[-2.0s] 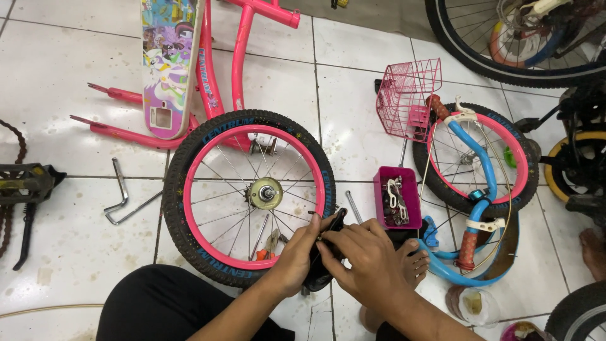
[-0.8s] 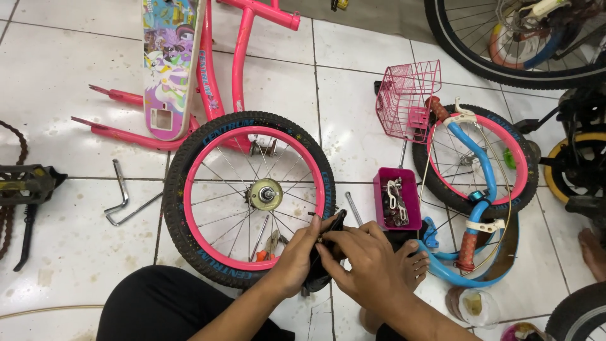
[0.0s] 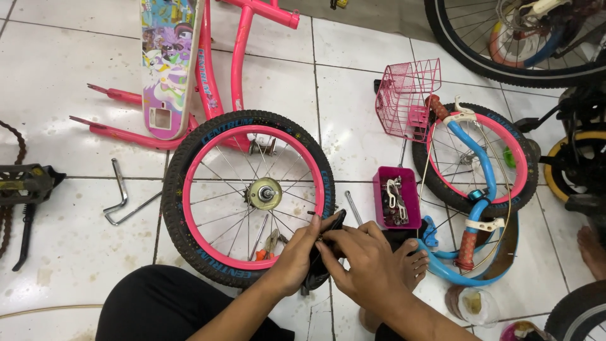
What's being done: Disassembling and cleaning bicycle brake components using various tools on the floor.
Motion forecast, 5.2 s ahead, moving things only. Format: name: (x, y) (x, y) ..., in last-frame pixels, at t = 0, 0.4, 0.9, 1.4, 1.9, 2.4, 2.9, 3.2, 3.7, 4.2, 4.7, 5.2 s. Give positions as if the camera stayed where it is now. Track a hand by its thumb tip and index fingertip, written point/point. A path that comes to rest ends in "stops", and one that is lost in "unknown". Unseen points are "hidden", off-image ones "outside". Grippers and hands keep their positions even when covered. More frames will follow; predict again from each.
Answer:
left hand: (316, 213)/(343, 213) (316, 212)/(342, 211) (317, 213)/(344, 210) (316, 212)/(343, 208) (318, 212)/(343, 210) (316, 211)/(333, 197) (316, 211)/(333, 196) (314, 211)/(332, 197) (313, 210)/(332, 197) (312, 210)/(331, 197) (315, 209)/(326, 208) (306, 208)/(318, 211)

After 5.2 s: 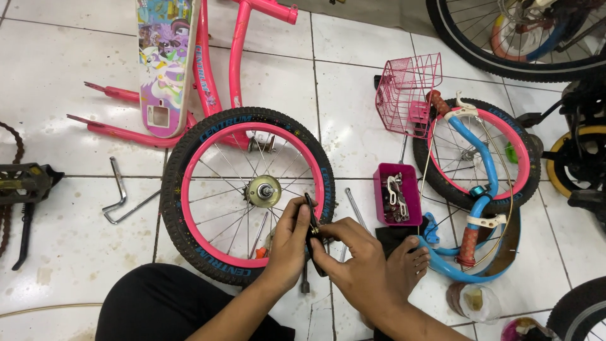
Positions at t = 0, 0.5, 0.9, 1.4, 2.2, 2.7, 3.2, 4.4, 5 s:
black band brake assembly: (315, 237) (316, 234) (309, 232) (299, 235) (311, 235) (311, 232) (319, 231) (323, 229) (318, 246)
short red-handled screwdriver: hidden hidden hidden (337, 229) (352, 219) (339, 240) (336, 238) (347, 224) (359, 237)
left hand: (305, 205)/(317, 208) (303, 206)/(314, 211) (295, 200)/(310, 208) (302, 195)/(308, 194) (316, 230)/(330, 192) (314, 249)/(336, 197) (321, 258)/(338, 203) (325, 257)/(343, 206) (317, 268)/(331, 243)
right hand: (314, 239)/(315, 231) (313, 237)/(316, 226) (306, 242)/(311, 223) (349, 238)/(351, 225) (353, 231)/(347, 220) (331, 248)/(336, 245) (328, 246)/(345, 253) (340, 229)/(358, 249) (333, 248)/(350, 242)

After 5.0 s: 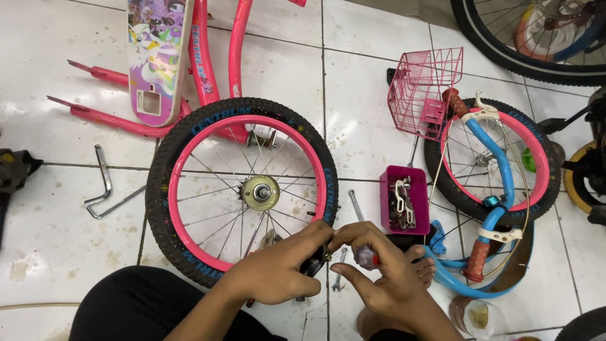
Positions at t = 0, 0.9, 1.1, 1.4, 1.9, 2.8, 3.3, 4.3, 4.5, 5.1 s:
black band brake assembly: (316, 259) (317, 252) (305, 232) (292, 226) (312, 238) outside outside (382, 276) (370, 287) (375, 266)
short red-handled screwdriver: (365, 257) (354, 256) (362, 212) (341, 240) (341, 238) (356, 263) stops
thin pale brake cable: (437, 170) (437, 170) (437, 170) (437, 170) (437, 170) (437, 170) (431, 185) (391, 178) (353, 220) (369, 222)
left hand: (314, 284)/(331, 255) (321, 276)/(338, 247) (313, 248)/(322, 204) (296, 244)/(309, 200) (318, 253)/(334, 209) outside outside/(461, 299) (384, 303)/(407, 224) (372, 309)/(418, 242) (386, 297)/(402, 224)
right hand: (333, 265)/(353, 260) (342, 251)/(344, 250) (346, 216)/(343, 219) (343, 252)/(347, 241) (351, 242)/(344, 238) outside (447, 248)/(442, 237) (420, 229)/(408, 231) (384, 255)/(368, 248) (391, 241)/(380, 240)

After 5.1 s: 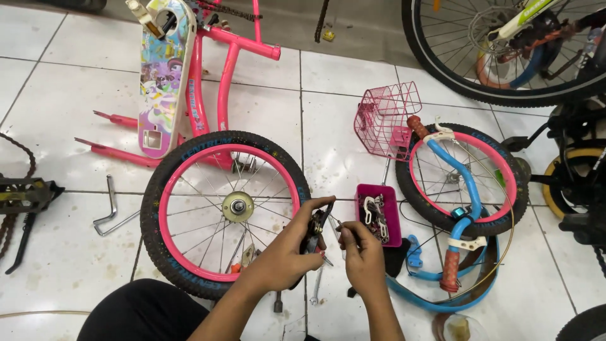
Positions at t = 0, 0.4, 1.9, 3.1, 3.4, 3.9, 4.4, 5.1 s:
black band brake assembly: (312, 237) (306, 233) (311, 227) (319, 226) (313, 221) (314, 221) (313, 223) (311, 238)
thin pale brake cable: (335, 223) (364, 210) (327, 239) (333, 242) (343, 249) (347, 250) (340, 252) (337, 242)
left hand: (320, 259)/(336, 203) (316, 255)/(326, 193) (333, 252)/(307, 177) (341, 244)/(323, 181) (331, 241)/(311, 175) (332, 237)/(315, 178) (325, 230)/(320, 180) (327, 237)/(319, 183)
right hand: (344, 230)/(338, 232) (364, 221)/(360, 204) (330, 245)/(328, 252) (333, 247)/(332, 243) (332, 246)/(329, 244) (333, 247)/(328, 245) (335, 247)/(331, 251) (334, 242)/(332, 240)

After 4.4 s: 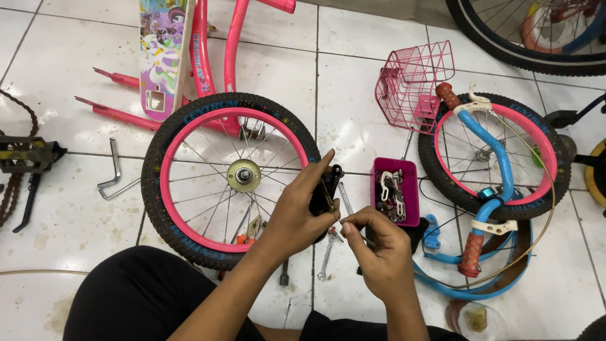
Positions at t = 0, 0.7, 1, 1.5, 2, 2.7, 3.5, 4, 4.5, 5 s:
black band brake assembly: (324, 197) (321, 213) (321, 206) (323, 201) (322, 216) (319, 215) (325, 230) (318, 227) stops
thin pale brake cable: (352, 230) (349, 219) (348, 218) (352, 214) (350, 216) (353, 209) (360, 221) (374, 198) (411, 194) (432, 189)
left hand: (337, 206)/(335, 150) (339, 214)/(333, 154) (339, 211)/(330, 158) (340, 207)/(330, 154) (342, 220)/(330, 175) (327, 191)/(322, 170) (333, 203)/(337, 186) (326, 199)/(320, 182) (328, 198)/(323, 184) (325, 199)/(318, 183)
right hand: (347, 224)/(342, 229) (347, 219)/(345, 217) (350, 218)/(351, 213) (355, 216)/(357, 211) (350, 213)/(353, 209) (356, 210)/(357, 207) (357, 239)/(351, 229) (395, 228)/(395, 229) (419, 218)/(419, 240) (430, 222)/(431, 217)

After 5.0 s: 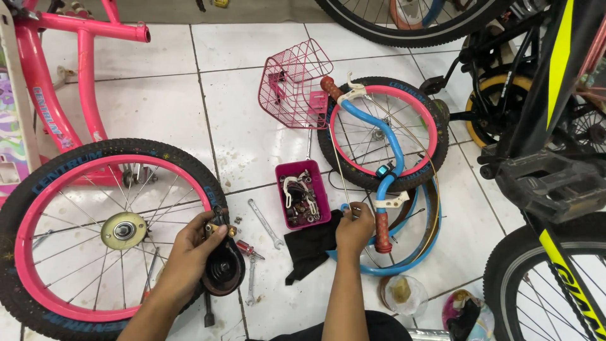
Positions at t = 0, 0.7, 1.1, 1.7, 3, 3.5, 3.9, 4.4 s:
black band brake assembly: (222, 256) (221, 242) (213, 240) (219, 236) (264, 221) (316, 202) (311, 203) (311, 203)
left hand: (223, 228)/(219, 211) (215, 215)/(209, 202) (206, 210)/(206, 195) (220, 224)/(219, 196) (222, 219)/(222, 202) (227, 219)/(233, 213) (212, 235)/(211, 219) (155, 248)/(122, 231)
right hand: (349, 211)/(349, 206) (311, 200)/(309, 197) (261, 229)/(265, 216) (235, 232)/(233, 217) (261, 226)/(268, 210) (318, 206)/(330, 201) (267, 220)/(268, 208) (204, 251)/(242, 216)

